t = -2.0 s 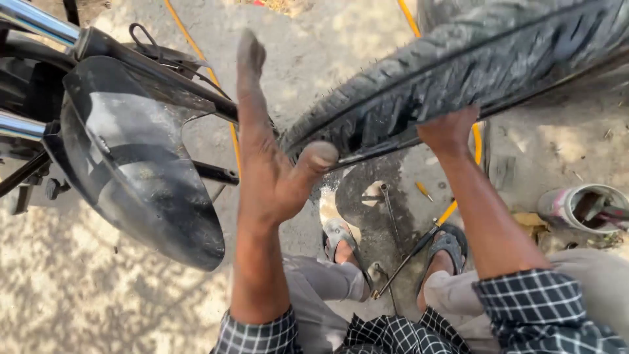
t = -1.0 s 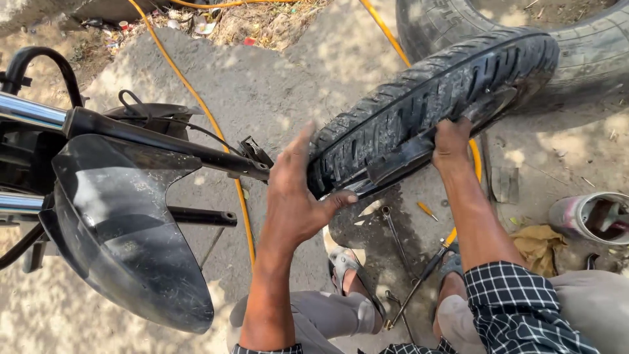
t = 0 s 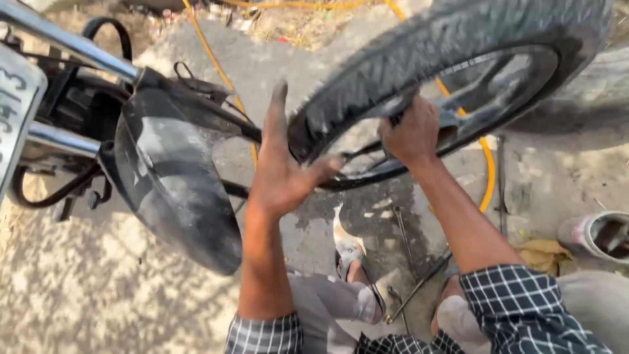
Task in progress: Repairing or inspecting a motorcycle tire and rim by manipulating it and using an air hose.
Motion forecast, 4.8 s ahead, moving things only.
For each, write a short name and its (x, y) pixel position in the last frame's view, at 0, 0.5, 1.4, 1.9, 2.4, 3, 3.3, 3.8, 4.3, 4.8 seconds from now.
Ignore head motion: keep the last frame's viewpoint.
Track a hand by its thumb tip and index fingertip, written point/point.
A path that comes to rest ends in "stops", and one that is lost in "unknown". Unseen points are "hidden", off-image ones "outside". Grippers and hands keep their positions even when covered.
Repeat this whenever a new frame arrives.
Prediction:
black motorcycle wheel with tire: (447, 88) (413, 107) (422, 72) (393, 90) (398, 145) (393, 120) (395, 121) (391, 128) (387, 138) (377, 107)
left hand: (337, 162)/(271, 82) (338, 131)/(304, 92) (335, 149)/(276, 77) (315, 203)/(222, 124) (343, 212)/(293, 152) (351, 162)/(312, 109) (350, 170)/(310, 120) (349, 200)/(312, 131) (343, 200)/(314, 133) (323, 218)/(270, 136)
right hand: (380, 106)/(390, 84) (376, 131)/(384, 119) (463, 60)/(472, 47) (413, 87)/(417, 72) (371, 145)/(375, 125) (383, 134)/(391, 116) (430, 102)/(437, 97) (409, 114)/(420, 106) (399, 123)/(399, 119) (468, 57)/(450, 43)

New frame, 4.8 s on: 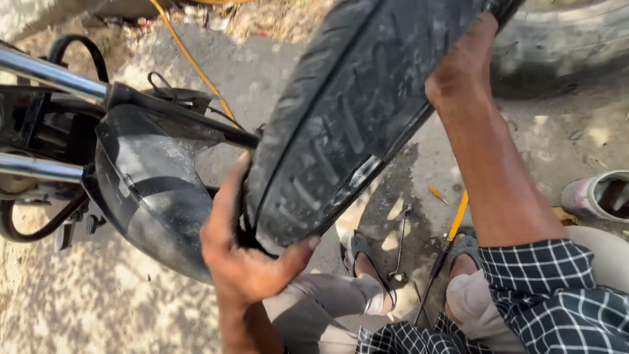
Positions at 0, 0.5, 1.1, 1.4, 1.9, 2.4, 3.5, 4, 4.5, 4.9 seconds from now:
black motorcycle wheel with tire: (364, 113) (399, 106) (393, 139) (374, 139) (381, 123) (249, 108) (384, 98) (368, 114) (349, 116) (345, 109)
yellow air hose with inflator nozzle: (457, 223) (457, 223) (457, 223) (457, 223) (457, 223) (457, 223) (457, 223) (457, 223) (462, 213) (461, 210)
left hand: (311, 242)/(247, 162) (295, 266)/(231, 209) (359, 201)/(295, 146) (346, 174)/(299, 133) (350, 183)/(303, 137) (315, 265)/(208, 219) (350, 163)/(305, 125) (342, 132)/(302, 107) (322, 114)/(291, 95) (332, 111)/(295, 89)
right hand: (459, 47)/(439, 33) (371, 103)/(386, 63) (365, 161)/(363, 140) (402, 116)/(408, 107) (409, 84)/(395, 95) outside (356, 139)/(350, 130) (356, 131)/(362, 101) (452, 227)/(470, 219) (453, 218)/(465, 215)

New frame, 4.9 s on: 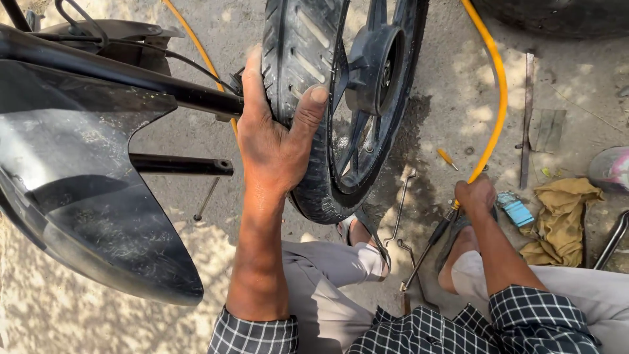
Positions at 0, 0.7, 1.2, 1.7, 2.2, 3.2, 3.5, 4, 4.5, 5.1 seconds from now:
black motorcycle wheel with tire: (344, 84) (327, 97) (303, 88) (304, 96) (317, 101) (302, 96) (304, 98) (300, 88) (323, 96) (329, 124)
yellow air hose with inflator nozzle: (473, 179) (455, 133) (489, 23) (555, 115) (493, 175) (474, 9) (464, 9) (464, 12) (450, 54) (449, 93)
left hand: (323, 93)/(266, 45) (322, 110)/(255, 58) (323, 105)/(244, 58) (325, 107)/(246, 59) (327, 115)/(246, 67) (331, 115)/(250, 71) (336, 120)/(257, 70) (325, 123)/(247, 71) (331, 161)/(258, 106) (326, 233)/(256, 166)
right hand: (461, 184)/(475, 180) (478, 113)/(444, 113) outside (551, 110)/(553, 106) (484, 178)/(478, 183) (499, 6)/(460, 21) (482, 11)/(448, 22) (470, 13)/(441, 19) (441, 66)/(425, 69) (437, 101)/(424, 93)

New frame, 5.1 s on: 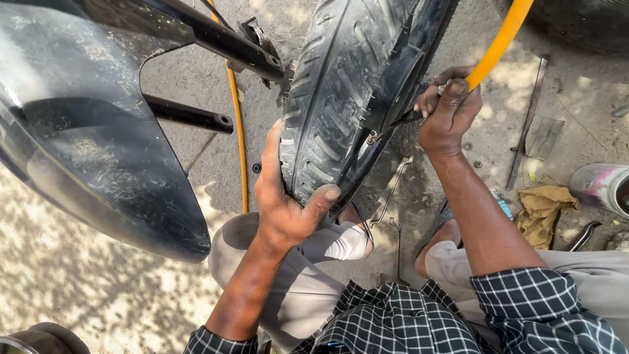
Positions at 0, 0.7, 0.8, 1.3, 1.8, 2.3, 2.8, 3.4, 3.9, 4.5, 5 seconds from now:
black motorcycle wheel with tire: (359, 88) (356, 87) (355, 86) (367, 83) (378, 77) (377, 79) (375, 83) (380, 83) (385, 78) (386, 77) (371, 80)
yellow air hose with inflator nozzle: (475, 79) (475, 81) (474, 81) (477, 82) (467, 86) (466, 87) (462, 87) (460, 90) (458, 93) (459, 93) (447, 108)
left hand: (339, 196)/(277, 122) (342, 197)/(280, 122) (341, 197)/(278, 125) (346, 188)/(295, 109) (332, 179)/(303, 133) (331, 181)/(299, 127) (309, 170)/(310, 134) (359, 95)/(329, 30) (364, 78)/(329, 9) outside/(334, 37) (374, 37)/outside
right hand: (458, 87)/(444, 79) (459, 89)/(442, 82) (459, 91)/(440, 83) (458, 92)/(440, 85) (453, 94)/(434, 88) (452, 95)/(433, 89) (449, 97)/(431, 91) (445, 99)/(430, 91) (443, 102)/(429, 92) (443, 100)/(428, 95) (431, 119)/(417, 106)

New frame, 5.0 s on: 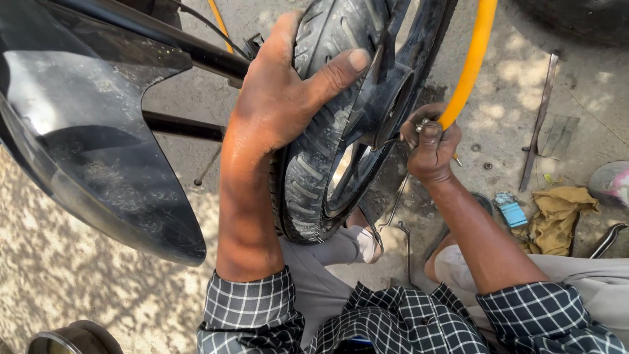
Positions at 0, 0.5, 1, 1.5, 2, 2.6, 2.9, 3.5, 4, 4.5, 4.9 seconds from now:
black motorcycle wheel with tire: (362, 103) (356, 111) (359, 113) (360, 109) (367, 86) (359, 96) (357, 100) (362, 94) (362, 107) (356, 111) (346, 115)
yellow air hose with inflator nozzle: (448, 119) (443, 118) (461, 101) (468, 82) (447, 107) (459, 92) (456, 99) (463, 90) (455, 118) (419, 141) (417, 143)
left hand: (359, 66)/(328, 18) (363, 66)/(334, 5) (363, 65)/(334, 5) (358, 57)/(343, 15) (356, 52)/(315, 31) (347, 63)/(318, 39) (346, 64)/(319, 35) (348, 62)/(328, 42) (353, 55)/(342, 29) (347, 45)/(341, 8) (347, 51)/(344, 28)
right hand: (431, 132)/(418, 117) (430, 130)/(417, 116) (446, 110)/(430, 101) (456, 86)/(439, 82) (431, 114)/(422, 104) (444, 99)/(431, 95) (442, 102)/(430, 99) (449, 95)/(435, 91) (438, 125)/(426, 112) (399, 146)/(399, 129) (400, 148)/(400, 127)

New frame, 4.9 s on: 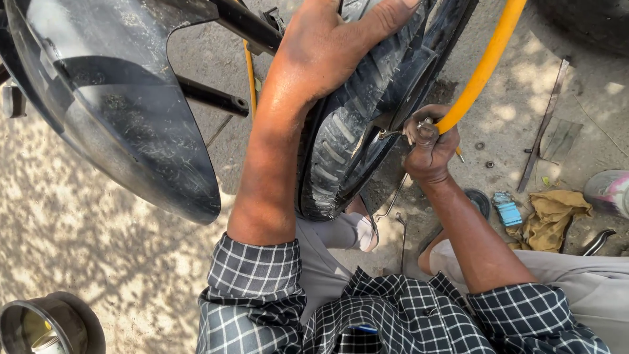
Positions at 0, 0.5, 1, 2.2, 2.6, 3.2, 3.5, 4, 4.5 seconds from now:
black motorcycle wheel with tire: (383, 84) (382, 83) (379, 83) (386, 85) (381, 88) (388, 116) (429, 120) (479, 57) (491, 53)
yellow air hose with inflator nozzle: (445, 125) (444, 123) (443, 122) (459, 110) (623, 105) outside stops
left hand: (400, 8)/outside (396, 15)/outside (395, 12)/outside (394, 9)/outside outside outside (450, 1)/outside (424, 50)/outside (434, 46)/outside
right hand: (423, 132)/(421, 112) (423, 129)/(421, 112) (422, 128)/(419, 111) (450, 108)/(441, 96) (612, 90)/(612, 90) (361, 226)/(433, 136) (505, 197)/(575, 68) (619, 130)/outside (605, 78)/outside

